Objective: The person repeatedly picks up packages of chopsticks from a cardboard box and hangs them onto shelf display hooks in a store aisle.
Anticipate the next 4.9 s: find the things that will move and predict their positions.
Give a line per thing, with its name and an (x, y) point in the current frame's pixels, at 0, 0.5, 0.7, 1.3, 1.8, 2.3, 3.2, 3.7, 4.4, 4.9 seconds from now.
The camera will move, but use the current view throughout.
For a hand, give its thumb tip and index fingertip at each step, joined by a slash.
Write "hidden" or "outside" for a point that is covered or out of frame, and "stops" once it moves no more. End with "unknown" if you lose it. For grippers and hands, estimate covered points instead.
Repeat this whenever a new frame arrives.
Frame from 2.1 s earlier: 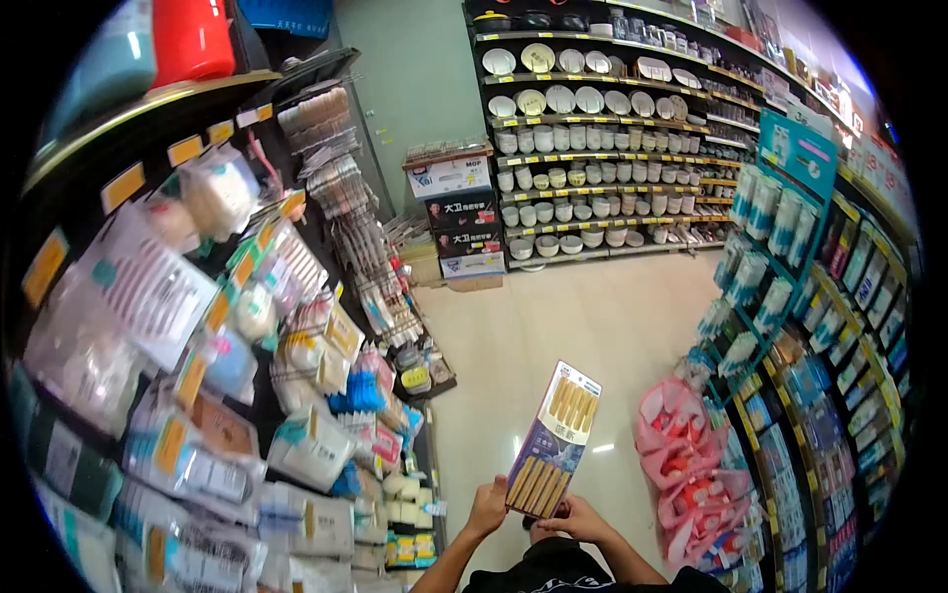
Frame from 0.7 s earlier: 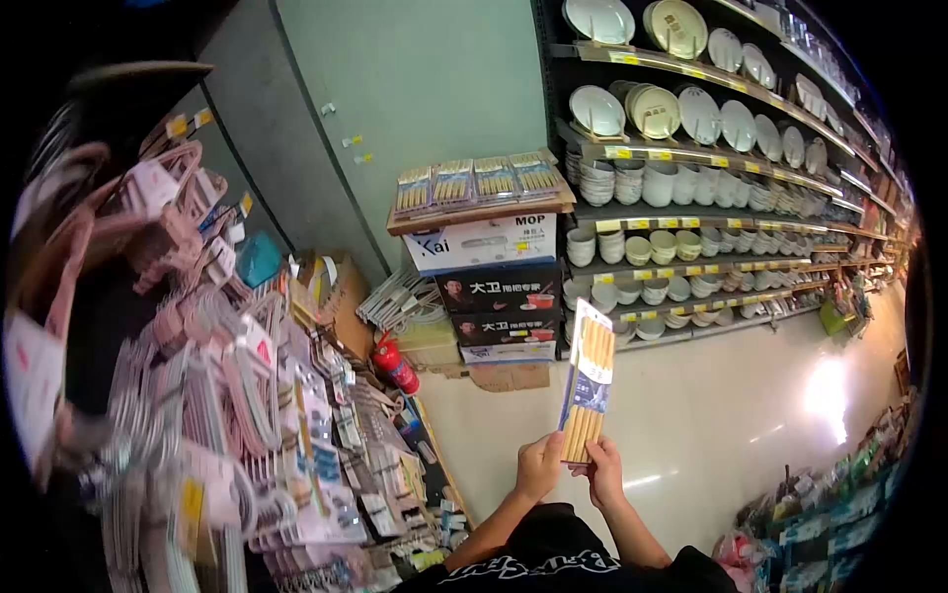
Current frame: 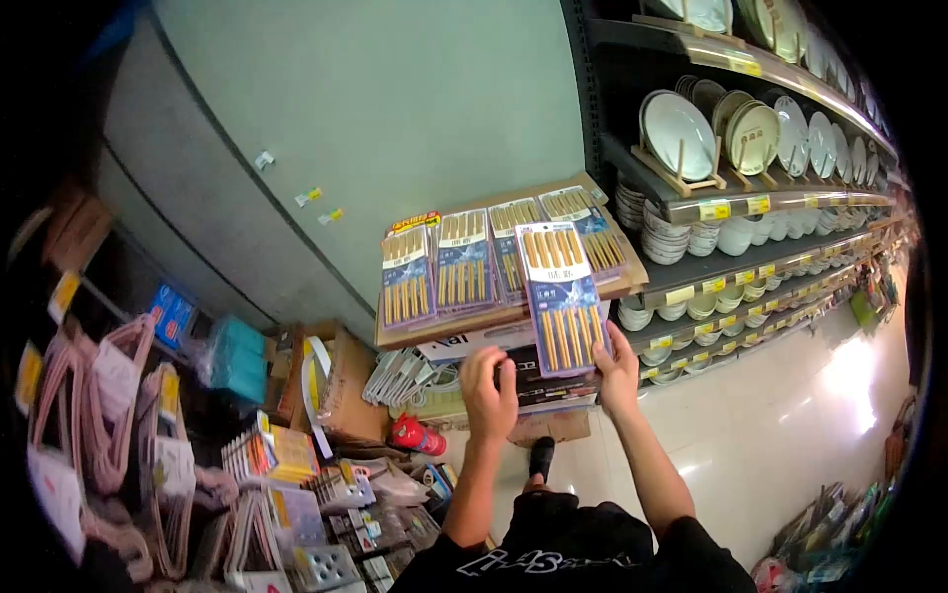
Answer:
purple pack of bamboo chopsticks: (561, 298) (520, 249) (511, 254) (511, 254) hidden hidden hidden hidden hidden hidden
left hand: (510, 363)/(503, 357) (484, 290)/(462, 270) (488, 296)/(468, 281) (715, 501)/(712, 497) outside unknown
right hand: (598, 343)/(603, 325) (532, 264)/(550, 240) (537, 285)/(556, 257) (697, 543)/(705, 536) outside unknown

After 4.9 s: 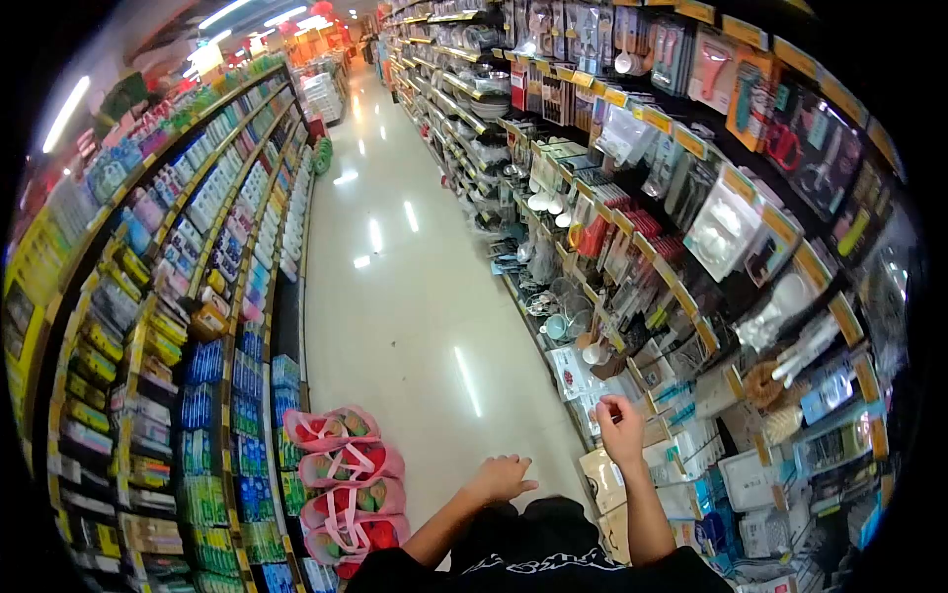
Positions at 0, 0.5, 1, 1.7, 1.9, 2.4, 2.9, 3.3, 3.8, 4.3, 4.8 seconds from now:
purple pack of bamboo chopsticks: hidden (585, 113) (585, 113) (585, 113) (586, 115) (582, 104) (550, 85) (561, 97) (537, 95) (591, 233) (663, 538)
left hand: (535, 485)/(525, 466) (489, 352)/(476, 346) (449, 242)/(439, 248) (495, 134)/(498, 134) (505, 131)/(511, 133) (522, 119)/(531, 121) (528, 109)/(541, 111) (539, 120)/(546, 120) (520, 130)/(534, 129) (566, 301)/(578, 314) (628, 497)/(622, 509)
right hand: (601, 408)/(602, 404) (537, 263)/(541, 256) (547, 142)/(555, 141) (590, 131)/(607, 138) (589, 129)/(601, 134) (577, 125)/(584, 132) (543, 107)/(549, 110) (552, 126)/(563, 132) (528, 124)/(538, 128) (595, 279)/(602, 284) (612, 520)/(610, 521)

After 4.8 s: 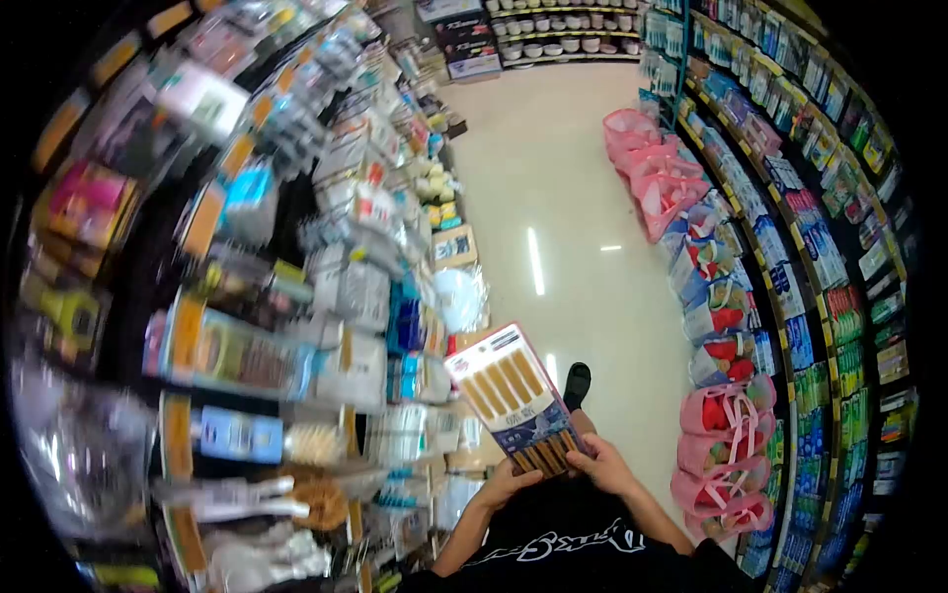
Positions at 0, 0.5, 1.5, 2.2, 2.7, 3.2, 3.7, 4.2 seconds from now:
purple pack of bamboo chopsticks: (517, 405) (536, 163) (489, 31) (475, 1) outside outside stops
left hand: (541, 473)/(545, 455) (543, 213)/(534, 210) (499, 45)/(491, 37) (477, 10)/(473, 11) outside outside outside outside
right hand: (569, 455)/(565, 449) (559, 207)/(560, 203) (507, 34)/(509, 34) (483, 8)/(483, 12) outside/(475, 1) outside outside outside

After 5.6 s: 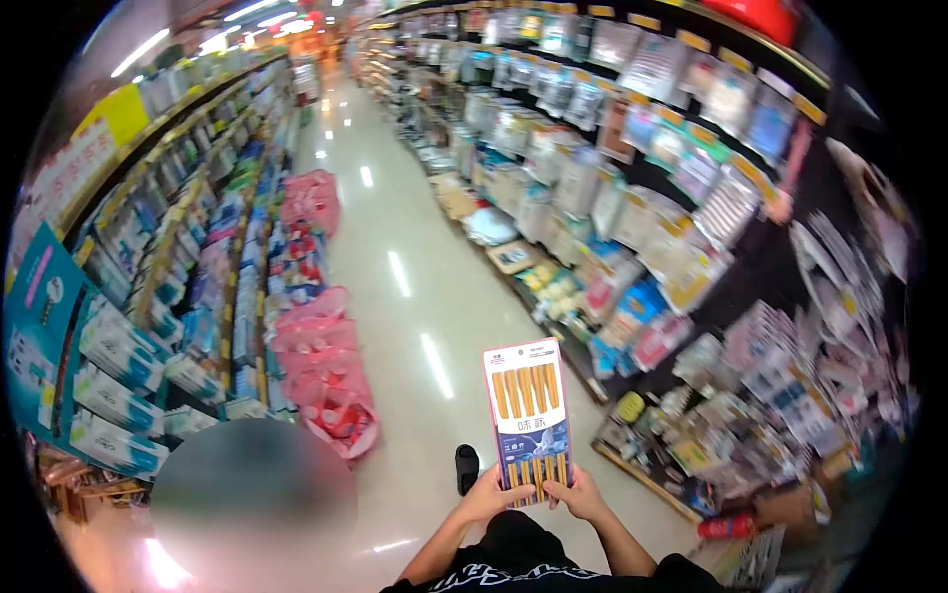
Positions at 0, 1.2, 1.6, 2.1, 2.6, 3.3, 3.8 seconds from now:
purple pack of bamboo chopsticks: (529, 421) (336, 148) (353, 123) (337, 114) (372, 91) (376, 76) (403, 63)
left hand: (533, 486)/(533, 465) (341, 168)/(338, 169) (353, 141)/(350, 142) (340, 130)/(337, 131) (368, 99)/(365, 102) (375, 82)/(372, 84) (396, 68)/(397, 69)
right hand: (545, 485)/(546, 474) (344, 172)/(351, 176) (356, 141)/(359, 141) (342, 129)/(351, 132) (369, 101)/(370, 104) (377, 85)/(379, 86) (398, 67)/(401, 68)

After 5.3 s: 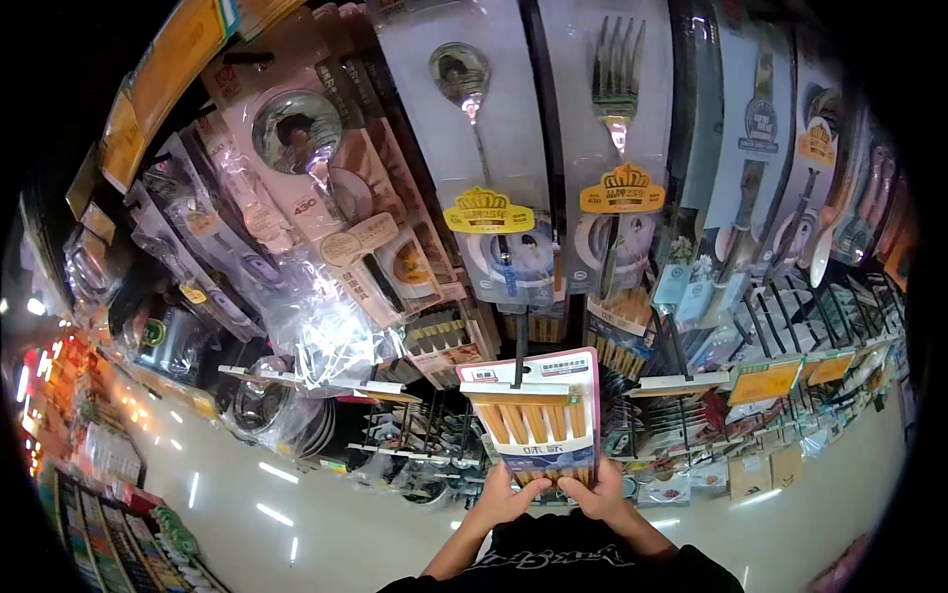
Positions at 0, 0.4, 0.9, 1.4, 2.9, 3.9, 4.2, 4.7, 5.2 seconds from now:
purple pack of bamboo chopsticks: (536, 423) (542, 377) (531, 311) hidden hidden hidden hidden hidden hidden
left hand: (545, 484)/(534, 460) (529, 442)/(512, 421) (530, 398)/(495, 375) (753, 564)/(760, 550) unknown
right hand: (564, 480)/(571, 458) (552, 446)/(571, 427) (591, 480)/(615, 452) (754, 570)/(764, 554) unknown

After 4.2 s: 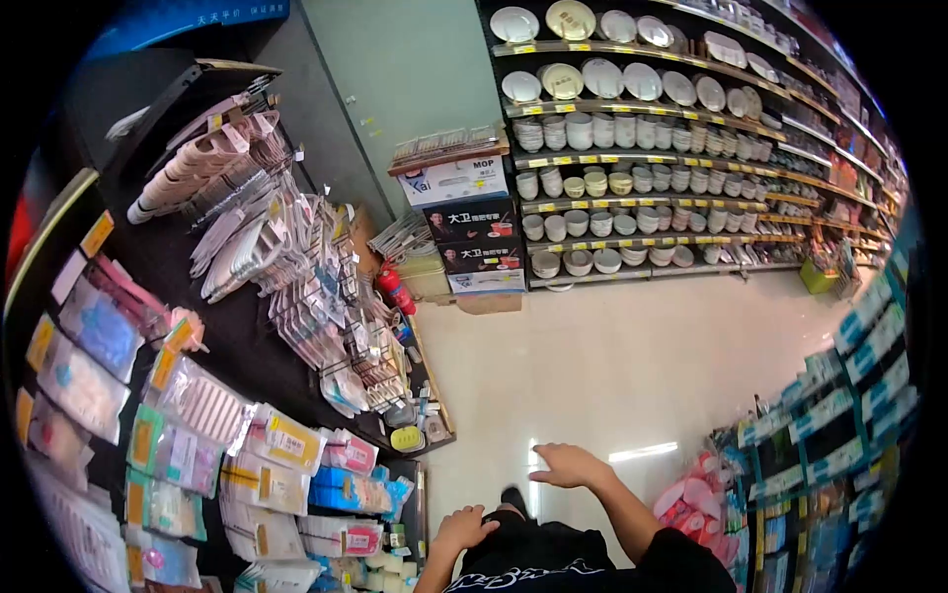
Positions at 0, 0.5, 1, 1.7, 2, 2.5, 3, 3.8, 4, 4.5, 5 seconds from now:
purple pack of bamboo chopsticks: (461, 142) (461, 142) (461, 142) (461, 142) (460, 145) (458, 142) (441, 181) (597, 398) (633, 478) outside hidden
left hand: (496, 523)/(479, 513) (478, 327)/(464, 324) (464, 245)/(455, 248) (444, 156)/(443, 159) (443, 148)/(447, 153) (457, 136)/(453, 140) (478, 166)/(463, 174) (597, 330)/(599, 357) (618, 409)/(617, 432) outside unknown
right hand: (534, 479)/(541, 454) (525, 315)/(533, 305) (495, 211)/(501, 205) (463, 143)/(466, 143) (468, 145)/(468, 145) (474, 146)/(475, 146) (481, 162)/(470, 167) (587, 324)/(583, 345) (599, 409)/(592, 429) outside unknown

